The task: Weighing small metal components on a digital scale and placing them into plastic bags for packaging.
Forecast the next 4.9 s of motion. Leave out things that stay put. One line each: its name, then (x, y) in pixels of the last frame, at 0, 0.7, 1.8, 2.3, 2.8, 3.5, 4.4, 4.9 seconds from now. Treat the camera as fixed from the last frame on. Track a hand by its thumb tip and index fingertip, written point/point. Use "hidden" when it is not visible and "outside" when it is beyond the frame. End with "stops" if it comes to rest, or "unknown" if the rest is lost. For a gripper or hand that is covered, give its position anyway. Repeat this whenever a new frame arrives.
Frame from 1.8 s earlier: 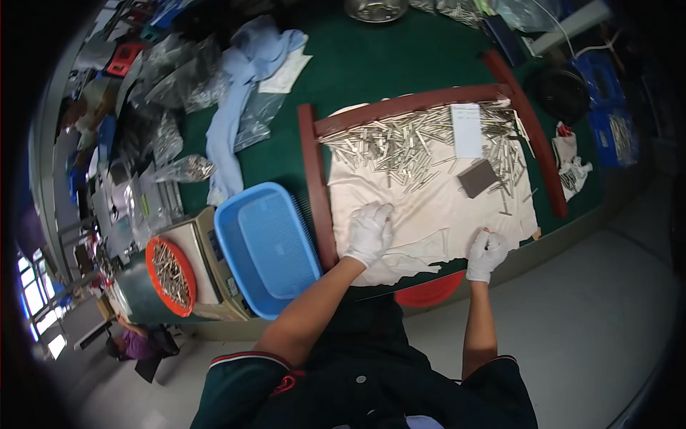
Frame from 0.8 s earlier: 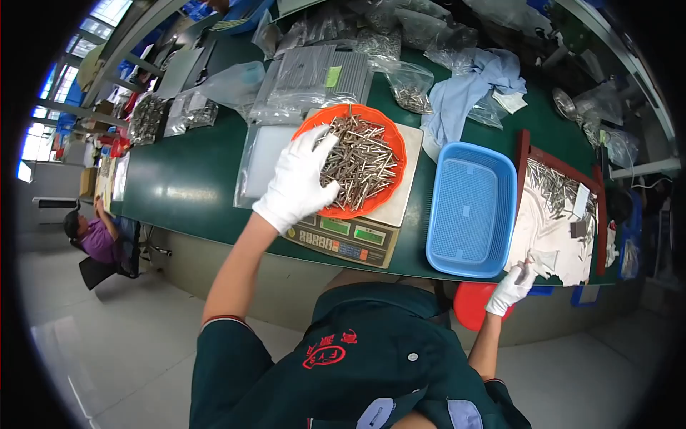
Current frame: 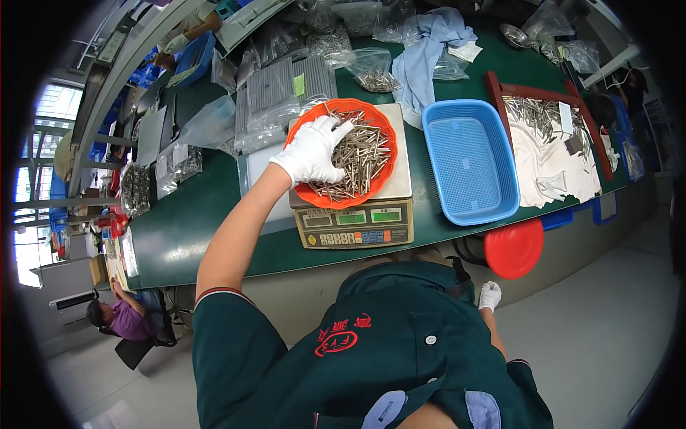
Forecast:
handful of metal pins: hidden (338, 143) (303, 138) (459, 147) (474, 171) stops
left hand: (338, 172)/(343, 126) (333, 154)/(335, 142) (311, 128)/(315, 134) (455, 135)/(459, 144) (477, 163)/(478, 169) (451, 203)/(445, 175) (354, 158)/(361, 129) (333, 135)/(332, 129)
right hand: (482, 284)/(483, 283) (481, 275)/(482, 274) (477, 271)/(477, 271) (483, 277)/(481, 278) (489, 297)/(488, 300) (485, 272)/(484, 274) (474, 275)/(472, 276) (473, 267)/(472, 267)

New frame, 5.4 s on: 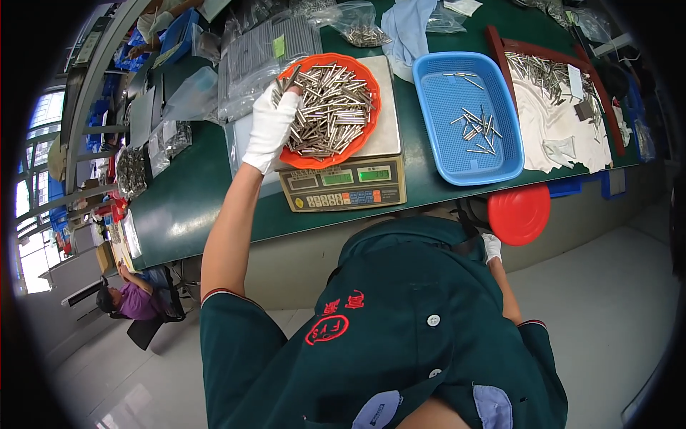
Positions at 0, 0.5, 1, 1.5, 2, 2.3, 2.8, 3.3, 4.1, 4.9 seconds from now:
handful of metal pins: (285, 93) (428, 102) (482, 131) (481, 127) (481, 127) (481, 127) (481, 127) (481, 127) (481, 127) hidden
left hand: (294, 89)/(298, 86) (434, 91)/(430, 98) (481, 131)/(479, 132) (478, 133)/(469, 120) (459, 193)/(462, 188) (388, 234)/(389, 235) (372, 322)/(373, 323) (325, 310)/(327, 309) (289, 304)/(292, 301) (263, 318)/(266, 315)
right hand: (478, 235)/(477, 235) (480, 237)/(479, 235) (491, 261)/(489, 262) (492, 237)/(490, 238) (491, 233)/(488, 233) (488, 221)/(486, 222) (475, 211)/(474, 216) (423, 230)/(425, 234) (279, 247)/(290, 247) (227, 236)/(239, 236)

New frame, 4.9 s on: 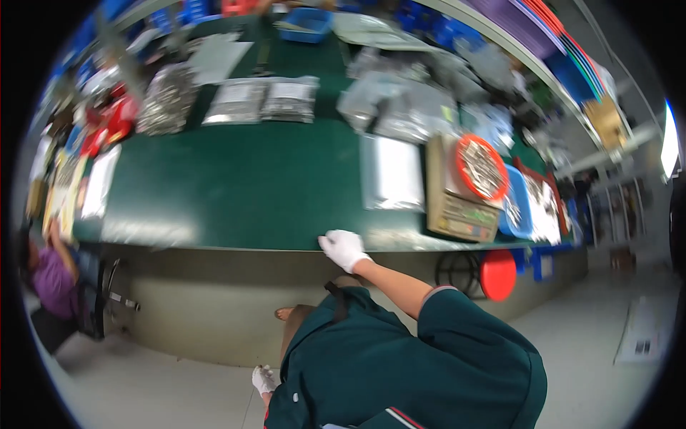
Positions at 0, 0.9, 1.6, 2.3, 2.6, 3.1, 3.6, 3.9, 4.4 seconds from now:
left hand: (255, 369)/(258, 366) (138, 261)/(141, 259) unknown
right hand: (319, 239)/(328, 246) (271, 193)/(286, 205) unknown

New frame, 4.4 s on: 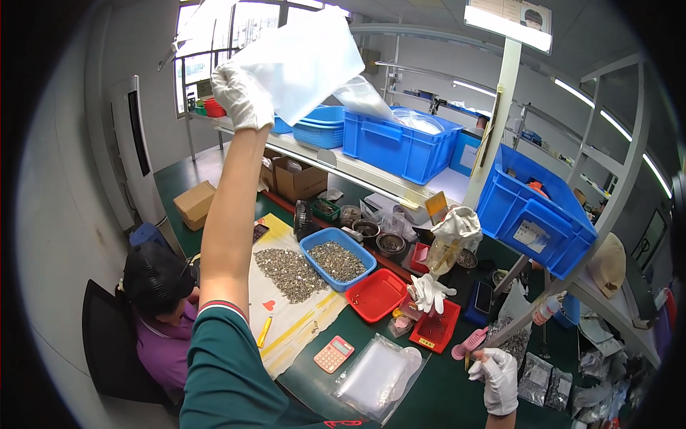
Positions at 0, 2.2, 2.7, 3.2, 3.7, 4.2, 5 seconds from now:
clear zip bag: (300, 64) outside outside outside outside outside outside
clear zip bag: (300, 64) outside stops
clear zip bag: (300, 64) outside outside outside stops
left hand: (228, 66)/(237, 69) outside outside outside/(527, 425) outside outside outside
right hand: (482, 357)/(473, 352) outside outside outside outside stops

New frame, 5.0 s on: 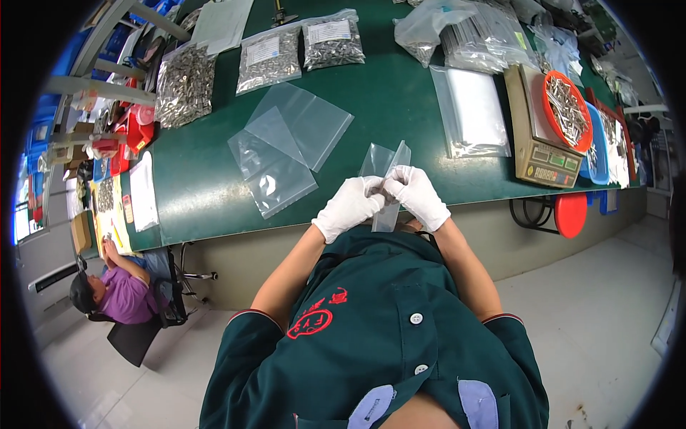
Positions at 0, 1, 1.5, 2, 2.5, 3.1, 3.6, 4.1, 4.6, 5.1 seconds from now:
clear zip bag: (386, 177) (399, 184) (410, 196) (426, 183) (452, 196) (482, 179) (600, 45) (561, 57) (547, 52) (558, 50)
left hand: (378, 200)/(386, 196) (374, 220)/(369, 225) (368, 219)/(364, 225) (387, 205)/(395, 188) (429, 204)/(431, 208) (443, 175)/(436, 173) (576, 56)/(562, 36) (549, 60)/(544, 50) (526, 63)/(522, 66) (535, 53)/(532, 57)
right hand: (385, 186)/(383, 190) (388, 227)/(391, 225) (410, 217)/(414, 219) (398, 227)/(402, 224) (462, 219)/(462, 216) (510, 192)/(512, 190) (618, 94)/(619, 98) (576, 78)/(581, 88) (560, 81)/(556, 88) (569, 79)/(569, 84)

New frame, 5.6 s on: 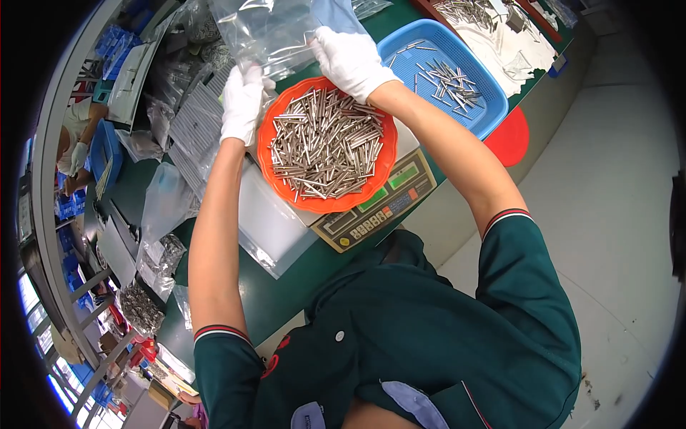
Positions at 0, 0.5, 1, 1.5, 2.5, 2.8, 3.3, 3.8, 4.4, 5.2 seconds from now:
orange bowl of metal pins: (327, 145) (327, 145) (327, 145) (322, 149) (329, 169) (328, 228) (292, 320) (281, 319) (271, 307) (274, 304)
clear zip bag: (273, 28) (263, 29) (259, 27) (257, 40) (255, 50) (231, 114) (209, 265) (217, 287) (215, 279) (219, 276)
left hand: (253, 66)/(255, 66) (233, 60)/(245, 55) (253, 73)/(256, 70) (261, 103)/(266, 96) (269, 144)/(273, 130) (266, 203)/(270, 189) (251, 298)/(257, 290) (247, 314)/(252, 304) (236, 304)/(253, 298) (245, 303)/(256, 298)
right hand: (309, 47)/(320, 46) (309, 45)/(323, 47) (319, 44)/(329, 47) (320, 77)/(322, 76) (325, 110)/(328, 111) (316, 168)/(319, 166) (265, 274)/(268, 263) (253, 283)/(256, 275) (251, 272)/(258, 268) (260, 276)/(266, 273)

